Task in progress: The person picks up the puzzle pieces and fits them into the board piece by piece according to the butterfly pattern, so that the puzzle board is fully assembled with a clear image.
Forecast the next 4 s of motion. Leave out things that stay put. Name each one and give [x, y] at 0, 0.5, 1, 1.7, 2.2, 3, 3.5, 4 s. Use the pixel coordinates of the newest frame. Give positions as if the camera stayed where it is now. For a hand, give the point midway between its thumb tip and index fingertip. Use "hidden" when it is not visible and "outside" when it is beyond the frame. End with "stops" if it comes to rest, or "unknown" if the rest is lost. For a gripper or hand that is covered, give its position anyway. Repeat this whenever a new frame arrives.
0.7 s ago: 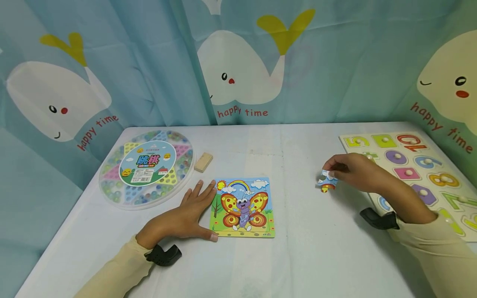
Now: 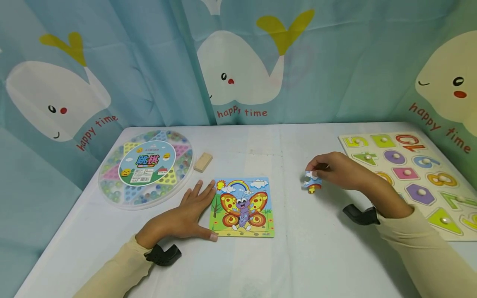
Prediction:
blue and orange jigsaw piece: [311, 181] [299, 183] [284, 182] [273, 188] [262, 187] [258, 187] stops
right hand: [320, 174] [308, 175] [293, 175] [281, 180] [271, 179] [262, 184] [262, 187] [264, 190]

